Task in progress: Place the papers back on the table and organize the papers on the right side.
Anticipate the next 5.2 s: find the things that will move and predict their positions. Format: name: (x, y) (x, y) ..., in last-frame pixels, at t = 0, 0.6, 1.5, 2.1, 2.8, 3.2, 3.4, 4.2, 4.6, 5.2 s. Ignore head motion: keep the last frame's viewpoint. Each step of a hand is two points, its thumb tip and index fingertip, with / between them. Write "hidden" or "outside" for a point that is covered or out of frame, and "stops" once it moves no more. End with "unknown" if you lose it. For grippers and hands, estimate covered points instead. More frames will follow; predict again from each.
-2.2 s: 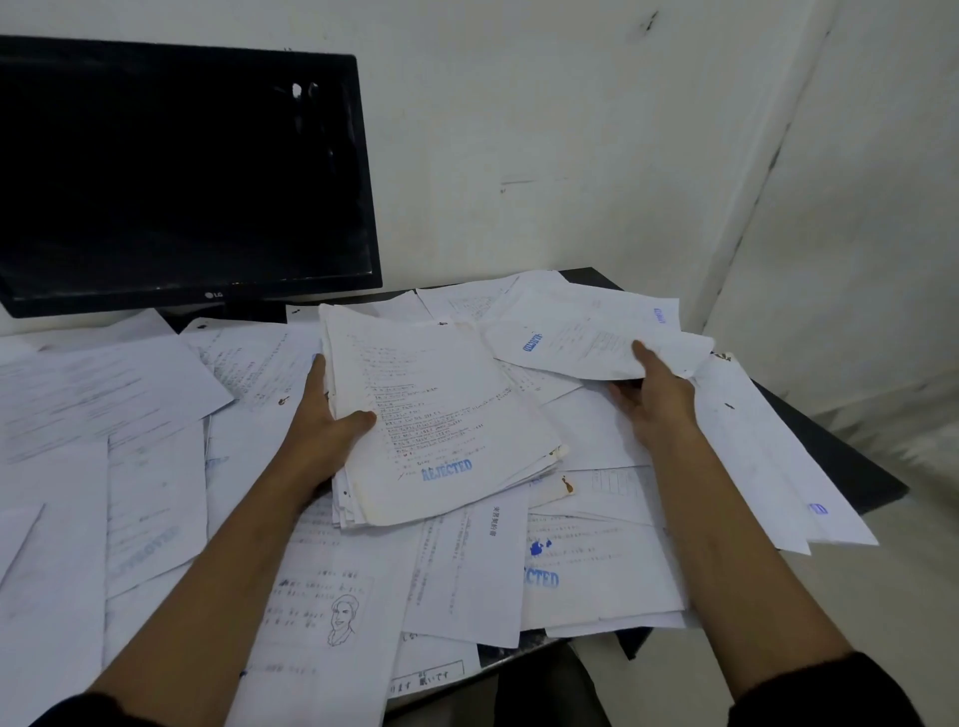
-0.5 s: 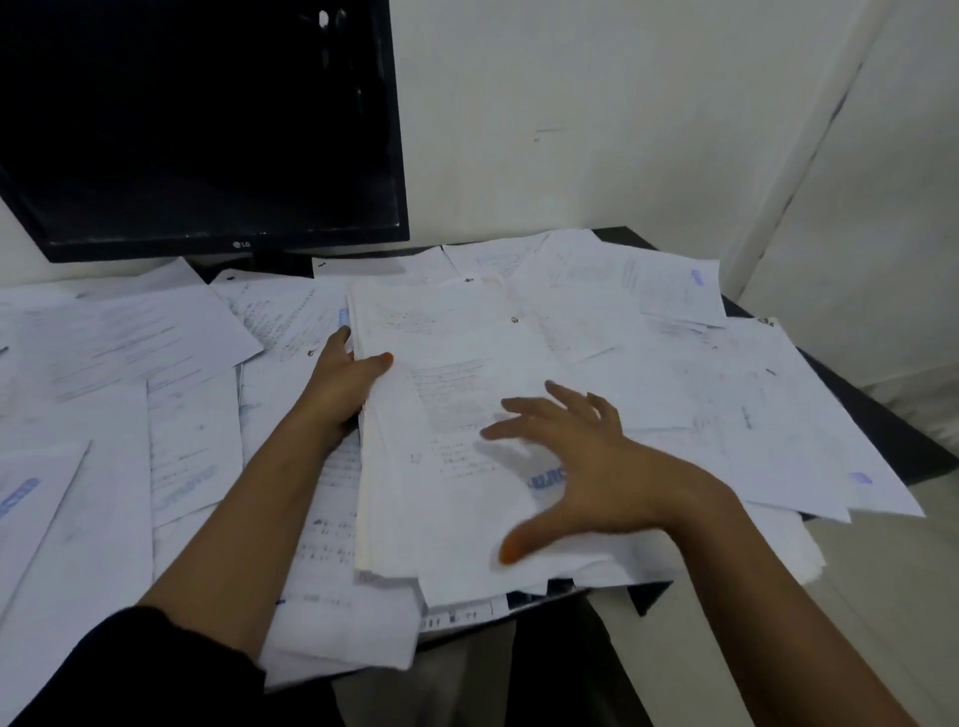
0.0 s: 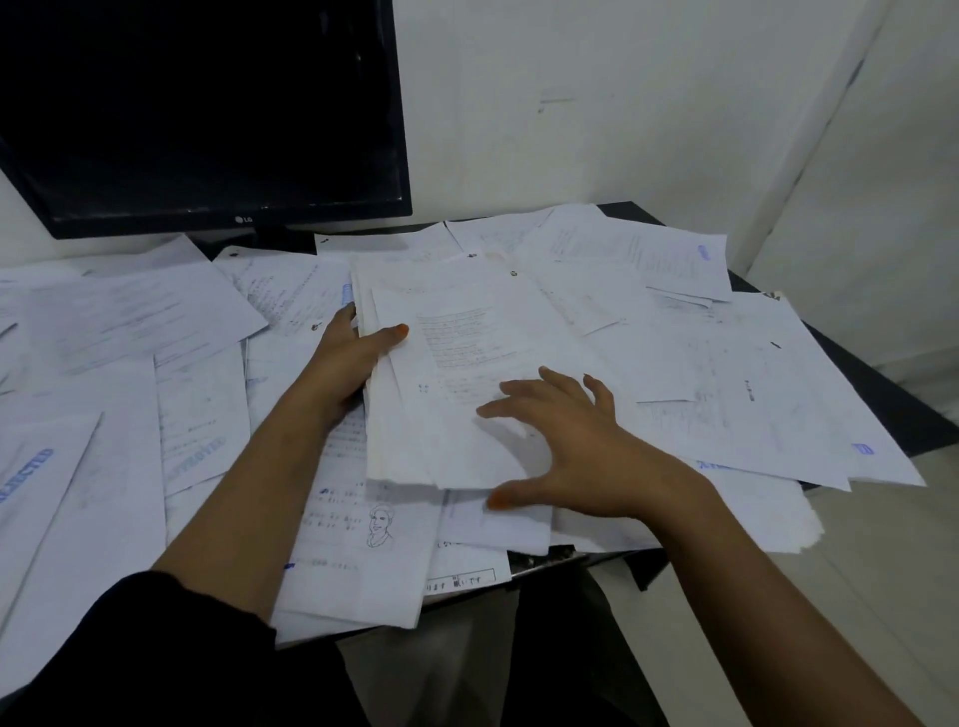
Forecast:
thick stack of papers: (462, 382) (460, 363) (466, 363) (443, 355) (450, 355) (454, 356) (458, 358) (478, 352) (487, 368) (485, 371)
sheet with REJECTED stamp: (477, 375) (460, 355) (466, 357) (448, 347) (453, 350) (460, 350) (462, 353) (482, 347) (488, 361) hidden
sheet with printed table: hidden (587, 297) (587, 297) (578, 296) (580, 295) (582, 289) (580, 284) (612, 265) (637, 165) (485, 350)
left hand: (408, 328)/(394, 303) (399, 317)/(390, 302) (415, 336)/(414, 309) (395, 345)/(386, 299) (403, 341)/(391, 293) (407, 342)/(395, 292) (411, 341)/(402, 294) (427, 338)/(420, 307) (428, 337)/(393, 280) (438, 333)/(407, 298)
right hand: (485, 499)/(477, 400) (524, 373)/(564, 338) (527, 329)/(541, 333) (585, 313)/(616, 303) (563, 324)/(610, 325) (565, 314)/(599, 285) (581, 319)/(600, 272) (665, 285)/(646, 261) (662, 171)/(673, 131) (545, 304)/(563, 257)

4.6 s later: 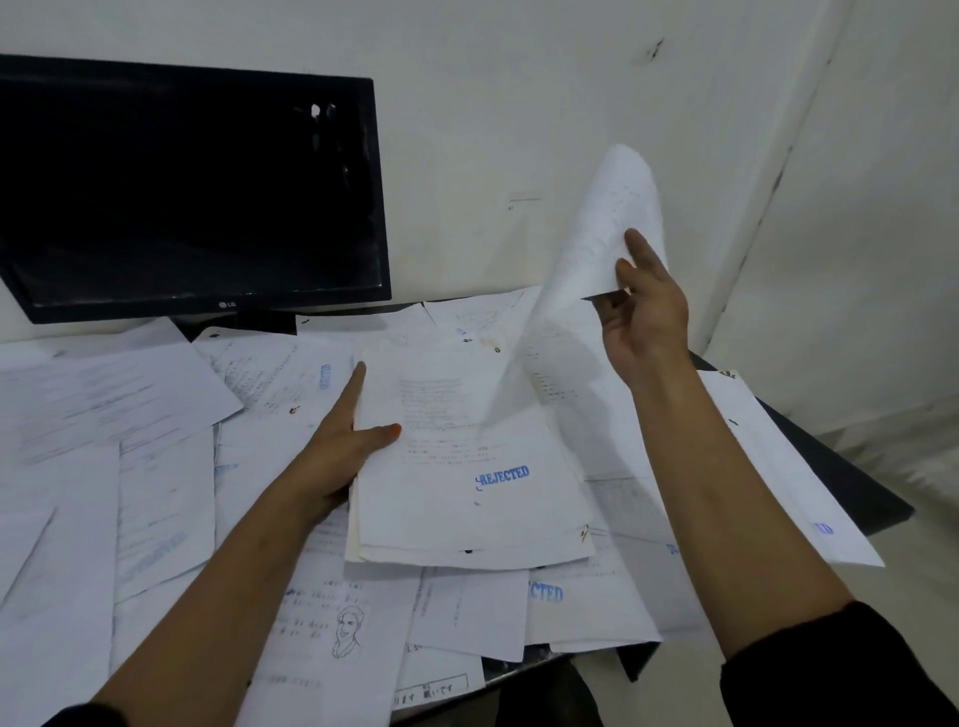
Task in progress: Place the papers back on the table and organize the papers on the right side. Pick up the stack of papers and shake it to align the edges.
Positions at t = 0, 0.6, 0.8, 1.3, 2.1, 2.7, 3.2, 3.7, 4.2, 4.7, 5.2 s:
thick stack of papers: (460, 451) (459, 454) (458, 451) (432, 444) (412, 439) (414, 437) (439, 441) (431, 431) (401, 302) (371, 315) (384, 317)
sheet with printed table: (592, 270) (458, 434) (456, 432) (433, 429) (416, 426) (417, 425) (437, 427) hidden hidden hidden hidden
sparsely printed form sheets: hidden (640, 400) (640, 400) (616, 392) (562, 398) (572, 380) (572, 300) (429, 412) (391, 306) (369, 325) (385, 325)
left hand: (402, 422)/(370, 366) (412, 418)/(383, 382) (403, 430)/(366, 375) (377, 416)/(335, 366) (353, 420)/(318, 364) (359, 421)/(329, 367) (369, 407)/(361, 371) (378, 417)/(371, 374) (338, 349)/(320, 295) (289, 272)/(267, 248) (323, 340)/(308, 314)
right hand: (614, 273)/(622, 240) (516, 387)/(532, 342) (561, 370)/(585, 349) (548, 405)/(574, 396) (569, 390)/(620, 383) (602, 392)/(611, 384) (597, 338)/(607, 325) (488, 404)/(521, 376) (467, 305)/(478, 281) (432, 291)/(458, 267) (445, 343)/(456, 307)

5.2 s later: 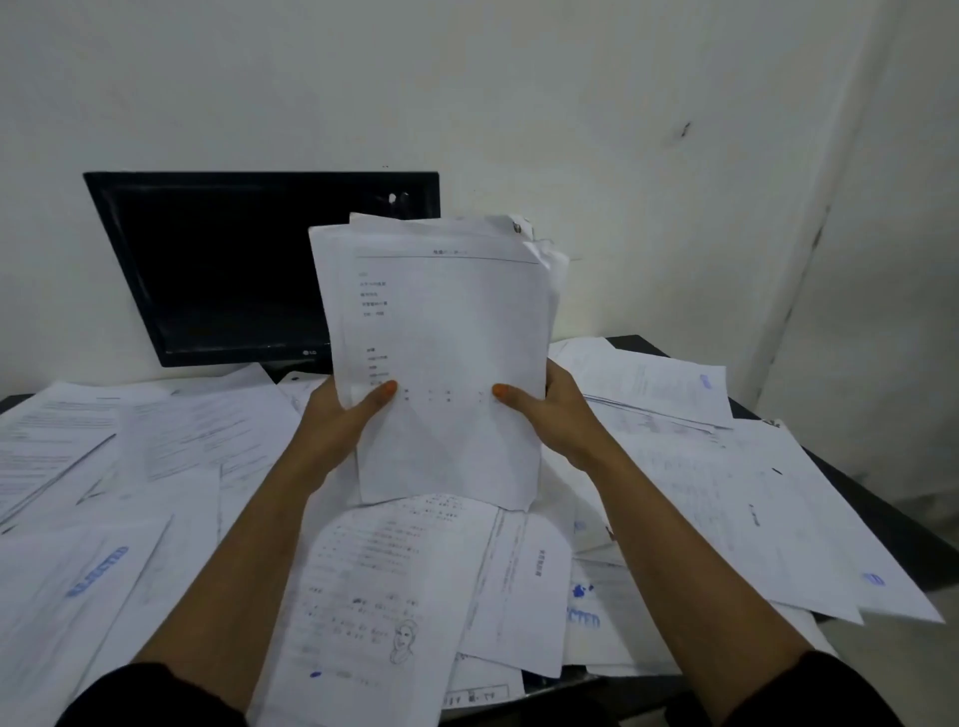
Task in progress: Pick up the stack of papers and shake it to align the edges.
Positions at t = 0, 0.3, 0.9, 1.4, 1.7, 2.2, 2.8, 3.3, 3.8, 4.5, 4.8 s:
thick stack of papers: (442, 363) (487, 399) (394, 440) (389, 439) (420, 468) (442, 485) (447, 502) (458, 503) (439, 497) (461, 499) (467, 486)
sparsely printed form sheets: (445, 369) (487, 399) (394, 437) (389, 436) (420, 461) (445, 481) hidden hidden hidden hidden hidden
stamped letter sheets with bold heading: (520, 577) (520, 577) (527, 552) (522, 539) (576, 458) (595, 355) (446, 475) (448, 490) (433, 486) (455, 491) (462, 477)
left hand: (392, 381)/(379, 360) (439, 391)/(437, 373) (346, 442)/(342, 426) (337, 442)/(335, 425) (371, 449)/(376, 442) (394, 470)/(378, 432) (356, 424)/(385, 429) (379, 462)/(379, 436) (382, 471)/(376, 441) (379, 447)/(387, 438) (359, 422)/(389, 443)
right hand: (493, 385)/(503, 355) (546, 393)/(548, 372) (517, 462)/(542, 435) (523, 479)/(522, 441) (618, 434)/(637, 404) (685, 360)/(719, 349) (562, 441)/(539, 427) (545, 441)/(527, 421) (495, 441)/(522, 433) (512, 464)/(501, 445) (513, 465)/(505, 452)

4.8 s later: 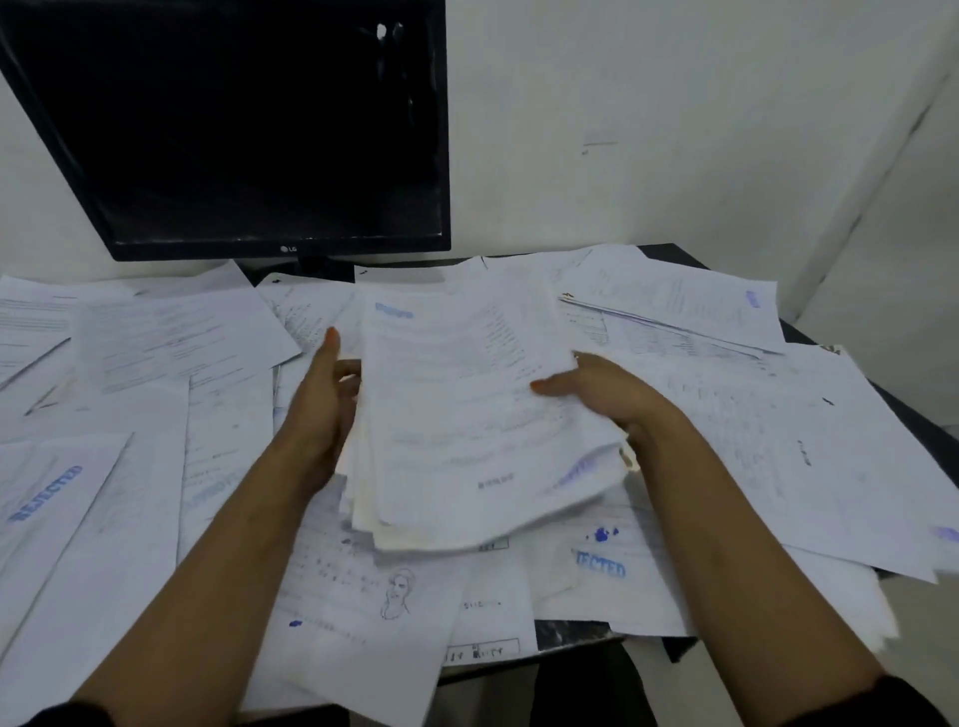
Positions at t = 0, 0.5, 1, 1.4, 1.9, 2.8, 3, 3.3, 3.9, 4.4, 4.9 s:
thick stack of papers: (477, 411) (548, 324) (493, 384) (429, 408) (487, 382) (516, 382) (541, 383) (558, 380) (555, 387) (543, 389) (548, 395)
stamped letter sheets with bold heading: (472, 405) (556, 308) (493, 380) (429, 405) (487, 374) (516, 376) (541, 377) (558, 373) (555, 379) (544, 380) (549, 385)
sheet with face drawing: (375, 600) (415, 508) (404, 524) (399, 575) hidden hidden hidden hidden hidden hidden hidden
rust-stained sheets with REJECTED stamp: hidden (344, 323) (344, 323) (344, 323) (344, 323) (344, 323) (379, 328) (389, 330) (360, 320) (301, 186) (433, 159)
printed sheet with rust spots: hidden (326, 654) (326, 654) (326, 654) (309, 628) (405, 562) (452, 568) stops
left hand: (346, 333)/(384, 358) (452, 480)/(421, 387) (308, 399)/(336, 375) (311, 370)/(324, 365) (363, 382)/(359, 359) (398, 381)/(383, 364) (418, 384)/(414, 324) (442, 382)/(437, 336) (371, 342)/(381, 334) (306, 255)/(327, 232) (348, 186)/(367, 168)
right hand: (532, 389)/(522, 374) (608, 348)/(598, 333) (548, 372)/(542, 351) (485, 394)/(479, 369) (548, 387)/(538, 365) (578, 386)/(566, 360) (604, 389)/(592, 366) (623, 382)/(613, 370) (621, 386)/(611, 376) (611, 388)/(603, 383) (614, 386)/(603, 377)

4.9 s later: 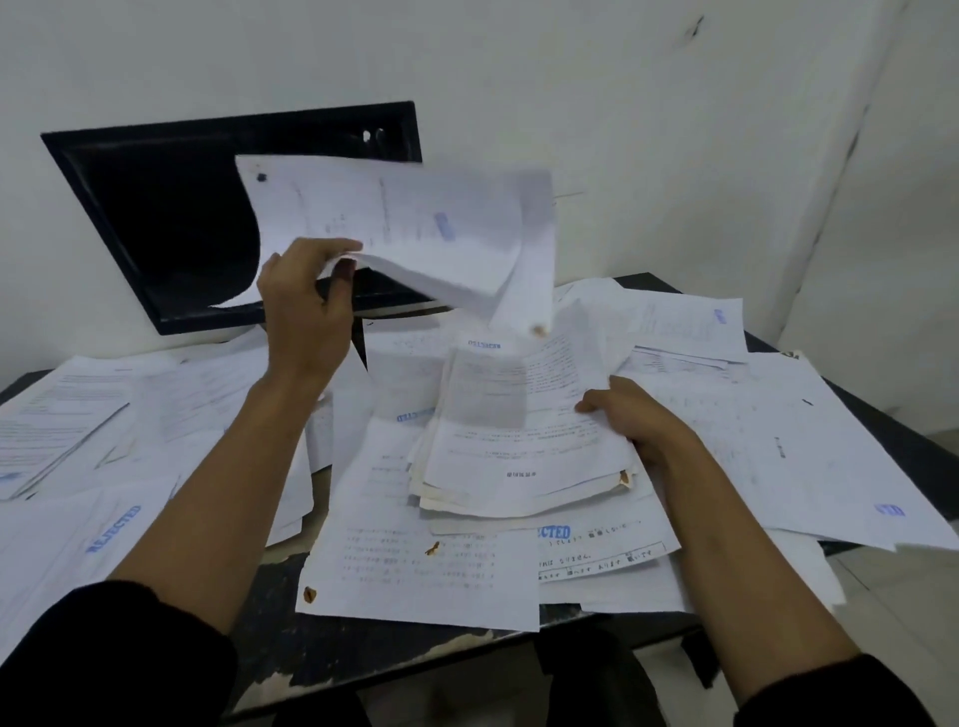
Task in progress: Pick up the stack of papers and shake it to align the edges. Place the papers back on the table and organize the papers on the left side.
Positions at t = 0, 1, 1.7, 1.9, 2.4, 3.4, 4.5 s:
thick stack of papers: (524, 417) (515, 422) (521, 404) (516, 401) (501, 419) (439, 308) (481, 346)
rust-stained sheets with REJECTED stamp: (397, 240) (479, 402) (513, 394) (503, 391) (473, 400) (399, 303) (458, 345)
left hand: (339, 263)/(353, 248) (387, 349)/(396, 360) (457, 370)/(431, 367) (450, 371)/(435, 374) (444, 392)/(433, 371) (372, 251)/(338, 226) (400, 344)/(412, 353)
right hand: (580, 403)/(571, 397) (577, 409)/(564, 392) (567, 400)/(567, 369) (563, 394)/(562, 366) (542, 387)/(558, 374) (496, 262)/(520, 237) (535, 360)/(540, 330)

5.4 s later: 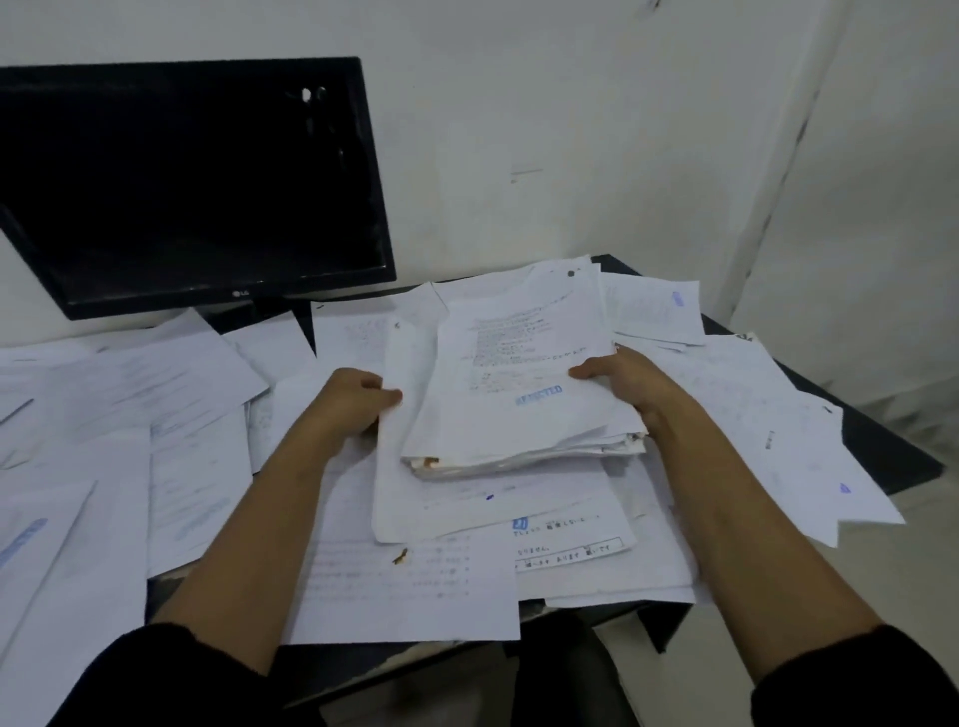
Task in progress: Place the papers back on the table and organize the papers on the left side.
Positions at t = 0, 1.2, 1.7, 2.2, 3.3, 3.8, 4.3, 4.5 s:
thick stack of papers: (521, 375) (403, 462) (466, 365) (463, 392) (486, 436) (500, 431) (504, 414) (496, 414)
rust-stained sheets with REJECTED stamp: (521, 367) (402, 455) (465, 358) (462, 384) (486, 428) (500, 423) (504, 406) (499, 406)
printed sheet with rust spots: (402, 567) (357, 634) (451, 510) (480, 507) hidden hidden hidden hidden
faintly printed white sheets: hidden hidden (322, 464) (322, 464) (328, 491) (345, 498) (302, 437) (295, 406)
left hand: (396, 394)/(387, 406) (345, 435)/(315, 428) (407, 376)/(382, 370) (414, 385)/(384, 377) (389, 421)/(365, 410) (365, 395)/(351, 402) (254, 335)/(240, 342) (222, 289)/(210, 301)
right hand: (566, 375)/(561, 356) (459, 440)/(464, 416) (524, 356)/(534, 339) (505, 373)/(507, 351) (540, 403)/(549, 378) (568, 401)/(567, 379) (578, 396)/(577, 379) (572, 395)/(574, 381)

